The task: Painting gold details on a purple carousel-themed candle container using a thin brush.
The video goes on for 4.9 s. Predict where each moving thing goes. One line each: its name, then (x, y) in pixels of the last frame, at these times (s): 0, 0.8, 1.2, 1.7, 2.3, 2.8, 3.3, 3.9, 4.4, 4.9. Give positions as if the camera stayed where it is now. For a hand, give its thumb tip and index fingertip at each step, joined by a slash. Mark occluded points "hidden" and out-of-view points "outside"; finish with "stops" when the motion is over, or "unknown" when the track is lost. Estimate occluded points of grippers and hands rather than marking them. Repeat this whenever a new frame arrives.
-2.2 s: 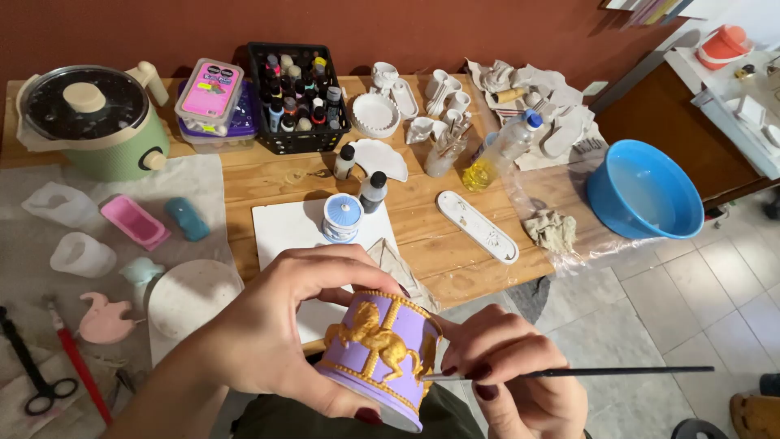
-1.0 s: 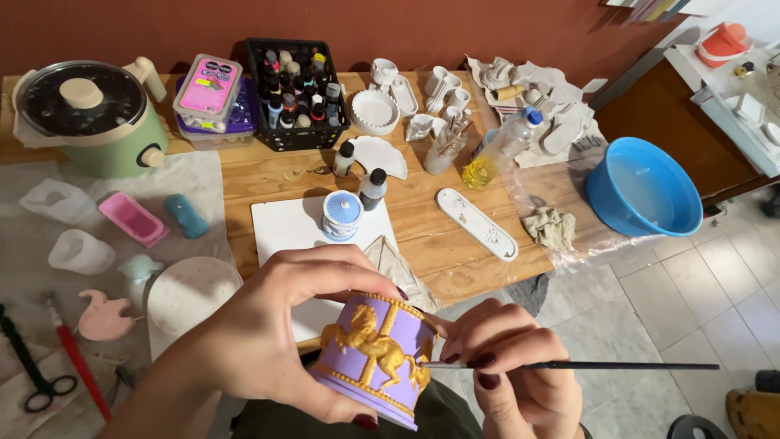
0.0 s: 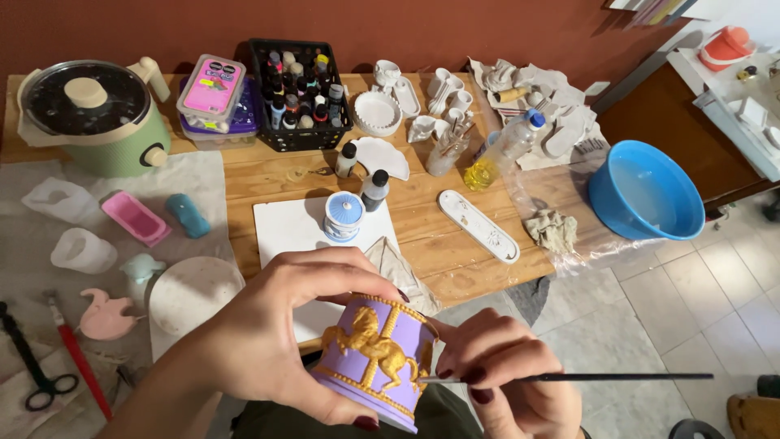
purple carousel candle container: (377, 359) (352, 359) (353, 363) (353, 363) (353, 363) (345, 338) (288, 328) (288, 325) (297, 321) (314, 356)
thin black paintbrush: (565, 377) (480, 409) (474, 408) (475, 409) (476, 410) (651, 345) (435, 289) (374, 304) (384, 299) (509, 339)
left hand: (355, 415)/(383, 304) (359, 411)/(379, 319) (357, 414)/(380, 314) (361, 414)/(379, 318) (358, 413)/(380, 316) (323, 383)/(339, 294) (296, 376)/(261, 312) (303, 354)/(263, 311) (315, 347)/(276, 306) (331, 385)/(319, 387)
right hand: (477, 382)/(482, 381) (442, 384)/(459, 394) (429, 384)/(443, 389) (432, 387)/(443, 392) (430, 391)/(444, 396) (632, 342)/(626, 338) (405, 309)/(402, 303) (360, 310)/(357, 303) (369, 307)/(368, 300) (472, 337)/(476, 326)

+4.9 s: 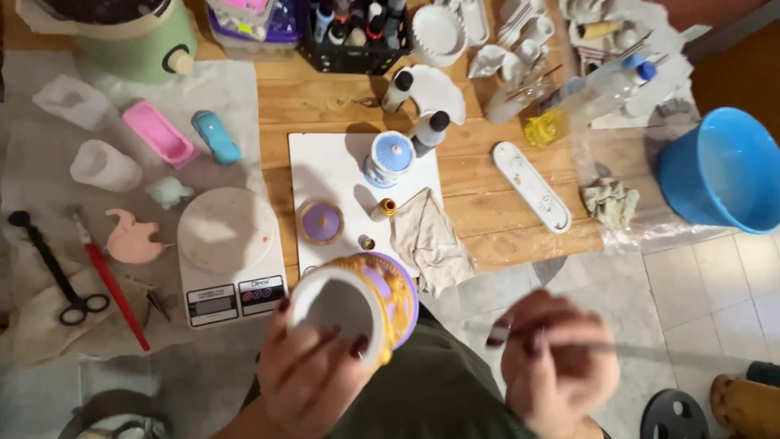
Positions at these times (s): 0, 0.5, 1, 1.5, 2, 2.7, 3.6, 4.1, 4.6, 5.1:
purple carousel candle container: (353, 310) (370, 358) (370, 364) (369, 368) (370, 369) (367, 367) (365, 366) (396, 364) stops
thin black paintbrush: (583, 346) outside outside outside outside outside (574, 437) (553, 436) (534, 437) outside
left hand: (366, 340)/(358, 346) (377, 405)/(392, 417) (379, 412)/(392, 428) (380, 422)/(389, 430) (379, 416)/(391, 430) (373, 405)/(391, 423) (377, 402)/(381, 421) (413, 399)/(372, 331) stops
right hand: (537, 333)/(544, 322) (490, 434)/(519, 431) outside/(514, 438) outside (484, 438)/(509, 435) outside (487, 437)/(508, 423) (491, 395)/(507, 397) (477, 398)/(496, 401) (465, 403)/(482, 411)

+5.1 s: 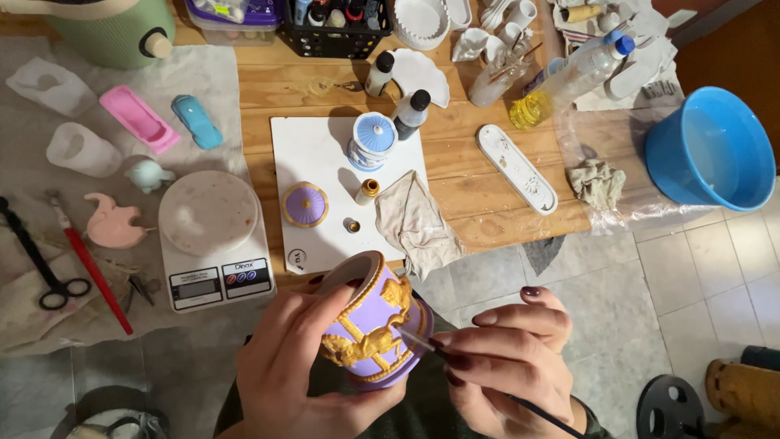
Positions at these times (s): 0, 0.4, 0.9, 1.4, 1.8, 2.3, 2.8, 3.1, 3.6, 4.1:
purple carousel candle container: (374, 321) (374, 322) (374, 322) (373, 323) (376, 323) (362, 302) (300, 294) (308, 276) (312, 265) (320, 262)
thin black paintbrush: (500, 389) (499, 390) (496, 394) (498, 389) (533, 388) (574, 313) (410, 251) (395, 246) (388, 237) (413, 232)
left hand: (392, 360)/(347, 284) (395, 360)/(349, 286) (392, 363)/(347, 287) (391, 359)/(346, 289) (394, 362)/(347, 293) (348, 305)/(357, 269) (250, 301)/(285, 284) (288, 298)/(302, 283) (310, 293)/(317, 281) (315, 294)/(325, 288)
right hand: (446, 355)/(461, 360) (444, 365)/(459, 362) (446, 365)/(459, 360) (444, 358)/(460, 358) (481, 362)/(497, 356) (544, 303)/(552, 293) (397, 253)/(391, 244) (380, 244)/(377, 237) (378, 238)/(374, 231) (394, 239)/(393, 234)

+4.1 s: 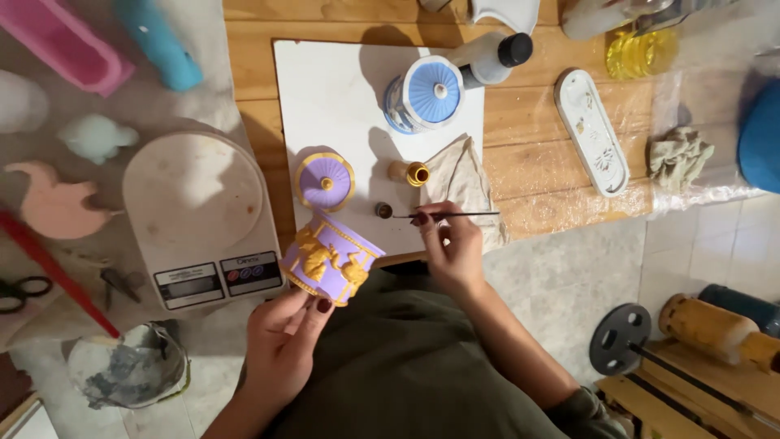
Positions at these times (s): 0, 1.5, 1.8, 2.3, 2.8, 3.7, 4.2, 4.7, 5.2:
purple carousel candle container: (331, 259) hidden hidden hidden (434, 412) (449, 419) (443, 420) stops
thin black paintbrush: (447, 215) outside outside outside outside outside outside stops
right hand: (422, 220)/(421, 213) outside outside outside outside outside outside outside outside

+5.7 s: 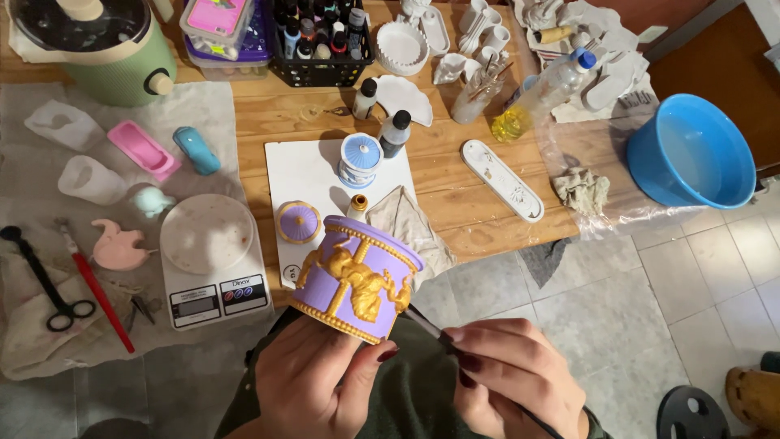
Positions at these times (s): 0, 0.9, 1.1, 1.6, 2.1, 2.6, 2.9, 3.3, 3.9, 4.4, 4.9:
purple carousel candle container: (356, 279) (337, 230) (331, 224) (324, 233) (303, 235) (312, 236) (311, 235) (308, 244) (325, 284) (332, 305) (322, 307)
thin black paintbrush: (490, 378) (590, 271) (575, 252) (509, 237) (388, 238) (376, 239) (375, 238) (401, 225) (538, 235) (471, 384) (436, 391)
left hand: (386, 338)/(377, 300) (347, 281)/(345, 263) (314, 264)/(325, 253) (281, 229)/(309, 219) (266, 246)/(291, 239) (287, 246)/(305, 246) (289, 247)/(307, 251) (319, 274)/(316, 244) (357, 346)/(308, 280) (359, 362)/(339, 322) (344, 348)/(340, 321)
right hand: (458, 365)/(481, 354) (563, 257)/(564, 251) (546, 245)/(548, 238) (490, 236)/(488, 230) (377, 243)/(371, 238) (370, 243)/(363, 237) (369, 243)/(363, 238) (384, 237)/(384, 234) (535, 251)/(523, 243) (425, 378)/(445, 366) (394, 376)/(408, 365)

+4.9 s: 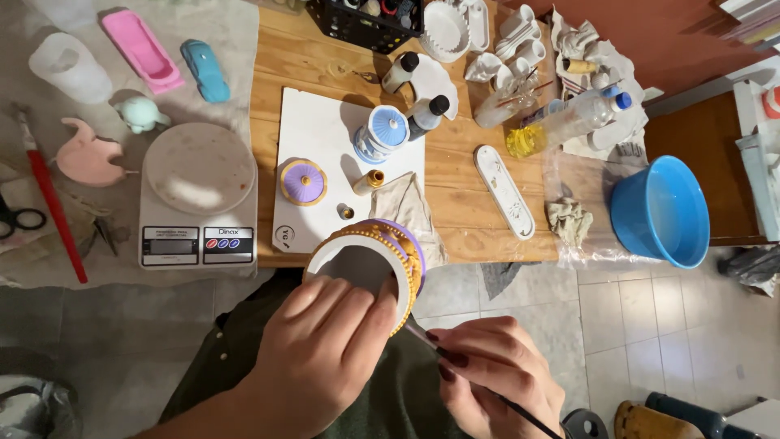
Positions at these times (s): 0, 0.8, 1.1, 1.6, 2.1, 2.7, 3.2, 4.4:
purple carousel candle container: (367, 276) (364, 276) (364, 276) (363, 277) (361, 277) (360, 276) (362, 277) (383, 289)
thin black paintbrush: (485, 383) (482, 378) (484, 375) (483, 375) (477, 377) (463, 384) (463, 380) (445, 379)
left hand: (380, 322)/(386, 294) (381, 318)/(383, 295) (383, 319)/(384, 295) (381, 319)/(383, 295) (378, 321)/(378, 295) (384, 332)/(379, 293) (384, 334)/(377, 288) (409, 351)/(387, 272)
right hand: (437, 360)/(459, 353) (435, 355)/(459, 345) (438, 355)/(461, 346) (436, 357)/(458, 348) (430, 363)/(453, 351) (424, 372)/(448, 358) (419, 368)/(443, 358) (418, 376)/(445, 366)

